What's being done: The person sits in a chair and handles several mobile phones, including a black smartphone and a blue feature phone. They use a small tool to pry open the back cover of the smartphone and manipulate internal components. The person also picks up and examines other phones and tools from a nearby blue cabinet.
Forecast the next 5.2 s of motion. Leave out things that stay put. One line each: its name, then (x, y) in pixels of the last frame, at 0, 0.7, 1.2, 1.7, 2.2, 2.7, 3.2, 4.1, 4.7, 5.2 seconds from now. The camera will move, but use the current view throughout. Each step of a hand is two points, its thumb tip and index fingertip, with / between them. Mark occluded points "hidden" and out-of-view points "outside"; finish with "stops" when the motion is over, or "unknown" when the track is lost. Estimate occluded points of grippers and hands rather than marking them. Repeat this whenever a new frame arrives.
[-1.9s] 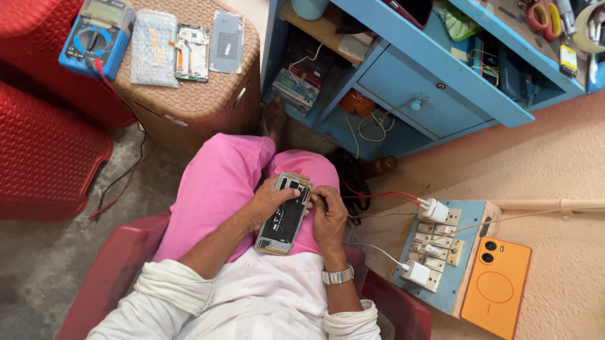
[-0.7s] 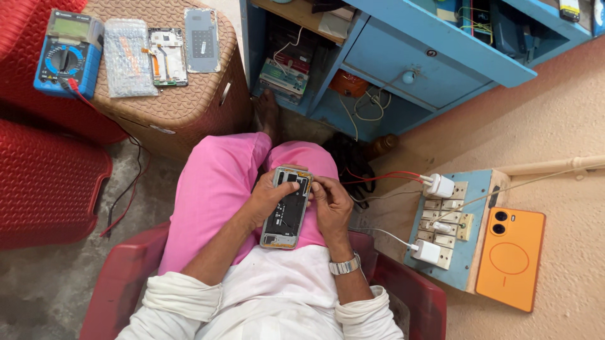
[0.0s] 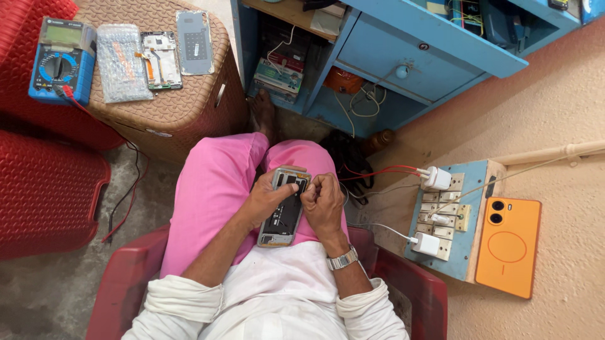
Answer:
right hand: (312, 184)/(317, 186) (304, 185)/(306, 176) (307, 186)/(309, 181) (305, 185)/(307, 179) (308, 186)/(311, 179) (307, 184)/(310, 176) (307, 183)/(310, 174) (311, 181)/(317, 181) (332, 190)/(328, 196) (319, 179)/(317, 170)

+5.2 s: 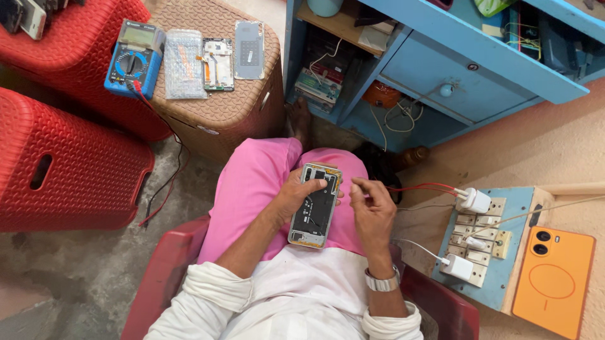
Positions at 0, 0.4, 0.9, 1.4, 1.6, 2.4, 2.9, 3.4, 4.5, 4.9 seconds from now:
opened smartphone with exposed black interior: (315, 207) (315, 208) (315, 208) (314, 209) (313, 210) (317, 208) (316, 212) (312, 206) (316, 189) (317, 207)
right hand: (355, 187)/(353, 178) (340, 190)/(341, 181) (339, 191)/(342, 183) (339, 191)/(341, 183) (340, 191)/(341, 185) (344, 193)/(345, 188) (343, 194)/(344, 188) (340, 189)/(342, 186) (339, 186)/(339, 180) (342, 191)/(343, 185)

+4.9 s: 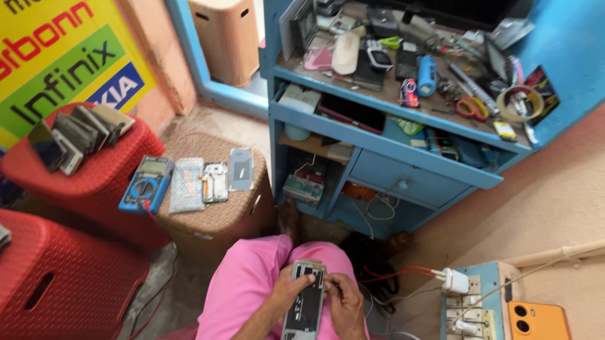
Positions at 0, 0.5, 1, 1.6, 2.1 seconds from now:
right hand: (326, 283)/(327, 277) (327, 284)/(327, 274) (325, 284)/(325, 277) (323, 285)/(322, 279) (405, 233)/(411, 239)

